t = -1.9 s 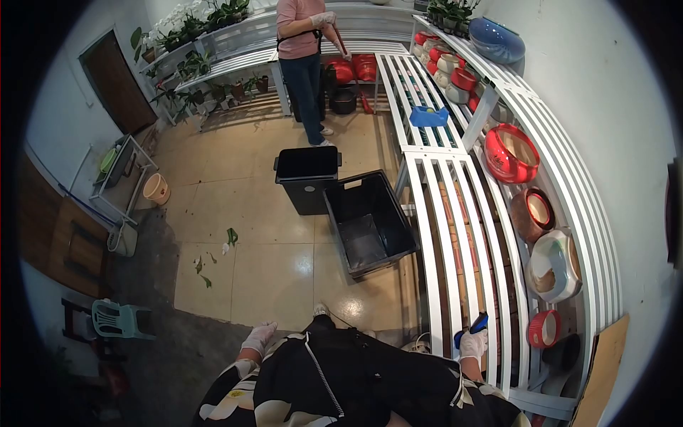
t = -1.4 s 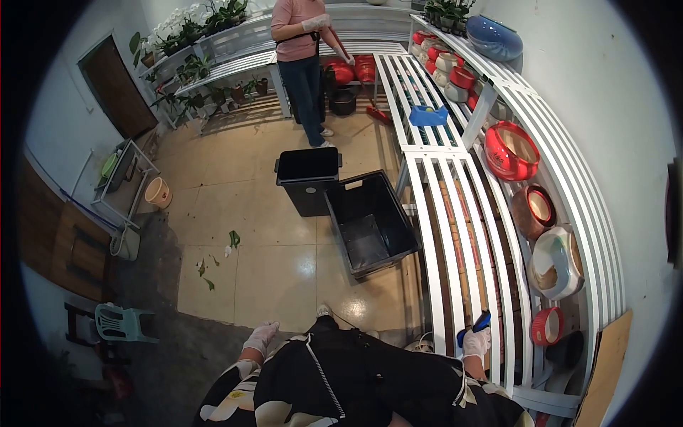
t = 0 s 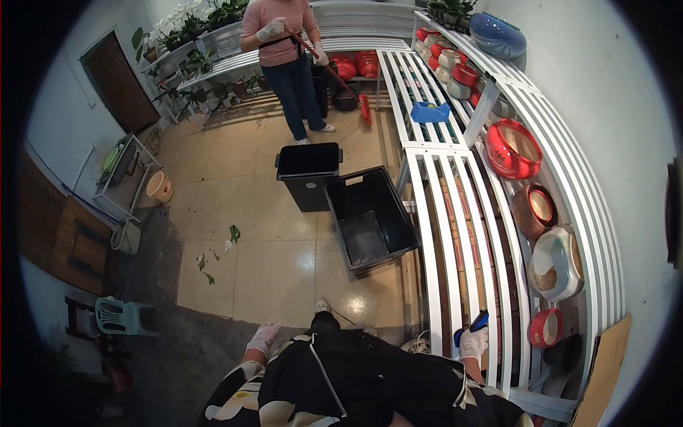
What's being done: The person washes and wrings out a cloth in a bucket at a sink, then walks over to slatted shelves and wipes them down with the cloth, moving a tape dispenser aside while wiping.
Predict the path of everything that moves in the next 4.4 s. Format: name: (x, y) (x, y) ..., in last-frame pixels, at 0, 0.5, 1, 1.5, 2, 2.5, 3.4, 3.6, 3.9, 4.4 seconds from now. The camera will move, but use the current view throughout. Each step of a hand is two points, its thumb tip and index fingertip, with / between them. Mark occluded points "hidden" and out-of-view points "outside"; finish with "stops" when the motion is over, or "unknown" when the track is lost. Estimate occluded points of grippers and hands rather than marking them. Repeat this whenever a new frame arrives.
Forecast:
left hand: (279, 323)/(279, 328) (285, 326)/(285, 332) (287, 326)/(287, 332) (281, 326)/(281, 331) (277, 323)/(276, 325) (274, 322)/(274, 324) (276, 321)/(273, 324) (277, 320)/(274, 323) (278, 329)/(278, 330) (268, 341)/(269, 343)

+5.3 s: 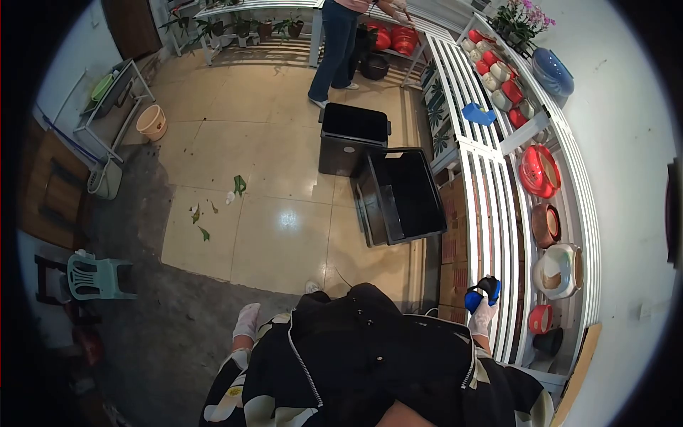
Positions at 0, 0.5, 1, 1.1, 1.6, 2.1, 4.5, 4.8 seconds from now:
blue and black cloth: (483, 291) (476, 286) (479, 292) (478, 298) (469, 301) (475, 295) stops
left hand: (258, 305)/(260, 307) (260, 308)/(261, 309) (265, 291)/(266, 291) (268, 283)/(270, 287) (269, 279)/(268, 283) (273, 278)/(271, 281) (285, 281)/(283, 284) (282, 277)/(282, 282)
right hand: (484, 296)/(492, 292) (478, 289)/(485, 289) (480, 294)/(491, 301) (478, 300)/(490, 306) (469, 304)/(479, 307) (476, 300)/(488, 303) (472, 300)/(480, 298) (473, 301)/(481, 299)

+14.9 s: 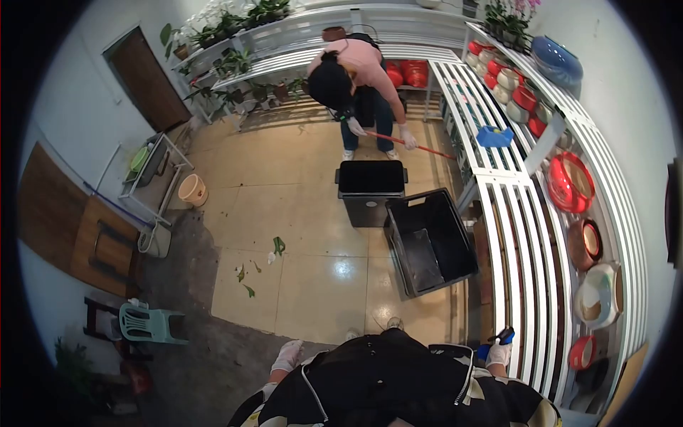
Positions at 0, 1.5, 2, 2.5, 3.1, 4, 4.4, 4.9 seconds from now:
right hand: (497, 342)/(510, 344) (486, 320)/(500, 314) (494, 335)/(506, 331) (496, 342)/(500, 344) (495, 343)/(508, 346) (496, 343)/(508, 346) (494, 344)/(507, 346) (502, 337)/(503, 345)

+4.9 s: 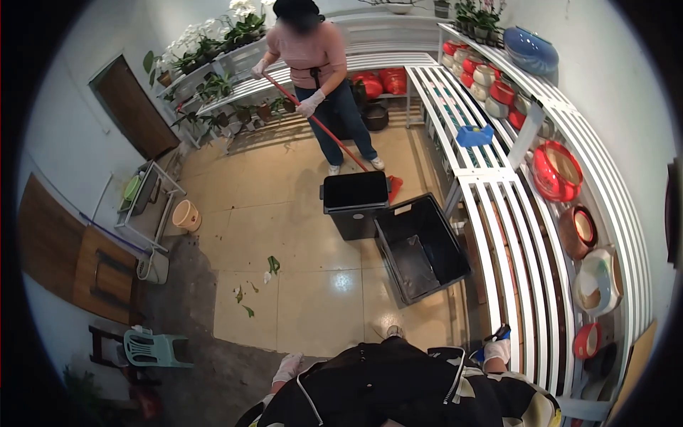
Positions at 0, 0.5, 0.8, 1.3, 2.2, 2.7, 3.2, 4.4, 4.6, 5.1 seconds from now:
blue and black cloth: (496, 338) (500, 335) (499, 335) (498, 337) (498, 336) (498, 336) (497, 337) (498, 325) (493, 313) (468, 286)
left hand: (301, 352)/(303, 356) (301, 354)/(303, 360) (300, 355)/(303, 360) (297, 352)/(299, 354) (297, 351)/(299, 352) (297, 360)/(297, 360) (294, 361)/(296, 362) (291, 360)/(293, 361) (287, 362)/(291, 364) (276, 369)/(279, 371)
right hand: (498, 336)/(501, 344) (491, 344)/(503, 343) (492, 344)/(501, 344) (492, 341)/(504, 343) (493, 342)/(506, 344) (492, 342)/(506, 344) (489, 341)/(503, 337) (496, 328)/(507, 324) (492, 314)/(508, 310) (469, 288)/(483, 279)

